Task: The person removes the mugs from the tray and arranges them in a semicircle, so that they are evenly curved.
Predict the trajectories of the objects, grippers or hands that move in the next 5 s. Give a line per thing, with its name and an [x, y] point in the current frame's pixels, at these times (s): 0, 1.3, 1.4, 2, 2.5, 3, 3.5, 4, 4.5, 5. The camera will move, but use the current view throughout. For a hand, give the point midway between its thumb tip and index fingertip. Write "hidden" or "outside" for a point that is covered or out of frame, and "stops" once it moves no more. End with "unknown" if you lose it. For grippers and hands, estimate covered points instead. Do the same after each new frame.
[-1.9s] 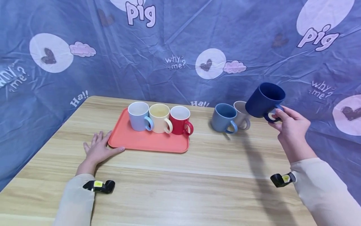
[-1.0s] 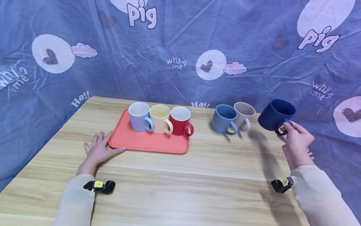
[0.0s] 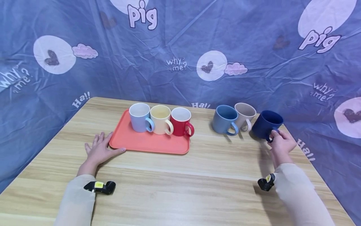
right hand: [280, 130] [271, 130] [271, 130] [271, 130] [281, 121] [275, 109] [246, 103] [212, 114] [199, 122] [192, 125]

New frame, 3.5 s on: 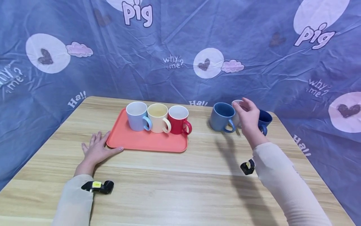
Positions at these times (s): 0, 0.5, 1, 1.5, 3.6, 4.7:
red mug: [178, 120] [178, 120] [178, 120] [178, 120] [181, 114] [201, 122]
right hand: [242, 100] [209, 112] [196, 120] [189, 123] [192, 118] [214, 126]

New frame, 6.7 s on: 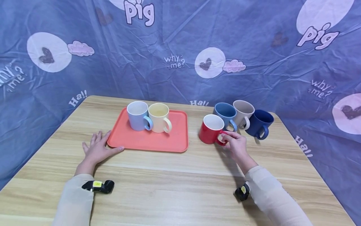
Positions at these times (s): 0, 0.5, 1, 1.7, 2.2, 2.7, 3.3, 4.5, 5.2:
right hand: [227, 134] [226, 134] [227, 132] [229, 116] [218, 106] [203, 102] [187, 109] [168, 121] [168, 121]

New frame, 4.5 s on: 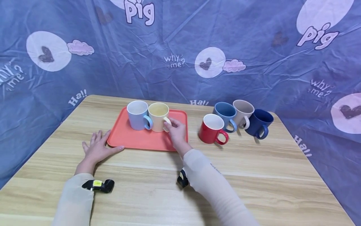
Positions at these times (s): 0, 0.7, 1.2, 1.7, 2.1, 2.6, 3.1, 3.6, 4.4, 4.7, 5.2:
pale yellow mug: [159, 117] [159, 117] [161, 119] [163, 121] [169, 115] [179, 105] [198, 98] [225, 93] [273, 99] [287, 105] [300, 118]
right hand: [168, 120] [168, 121] [170, 123] [174, 125] [180, 119] [193, 108] [212, 100] [240, 95] [289, 103] [305, 111] [318, 125]

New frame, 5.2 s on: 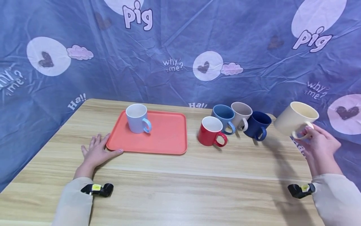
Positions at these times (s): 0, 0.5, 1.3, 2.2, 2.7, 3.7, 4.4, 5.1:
pale yellow mug: [296, 119] [293, 131] [281, 137] [278, 138] [278, 140] [275, 141] stops
right hand: [314, 125] [308, 137] [293, 142] [287, 143] [287, 143] [285, 144] [288, 142] [273, 103]

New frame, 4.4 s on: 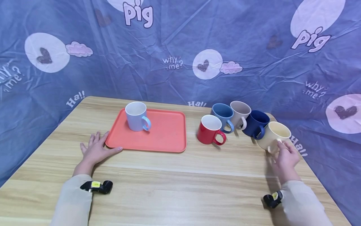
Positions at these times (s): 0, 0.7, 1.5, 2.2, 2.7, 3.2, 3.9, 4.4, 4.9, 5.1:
light blue mug with white interior: [136, 116] [136, 116] [136, 116] [136, 116] [136, 116] [136, 116] [140, 118] [145, 123] [149, 126] [150, 127]
right hand: [286, 140] [272, 101] [209, 92] [166, 104] [157, 112] [153, 113] [151, 119] [155, 125] [159, 129] [160, 129]

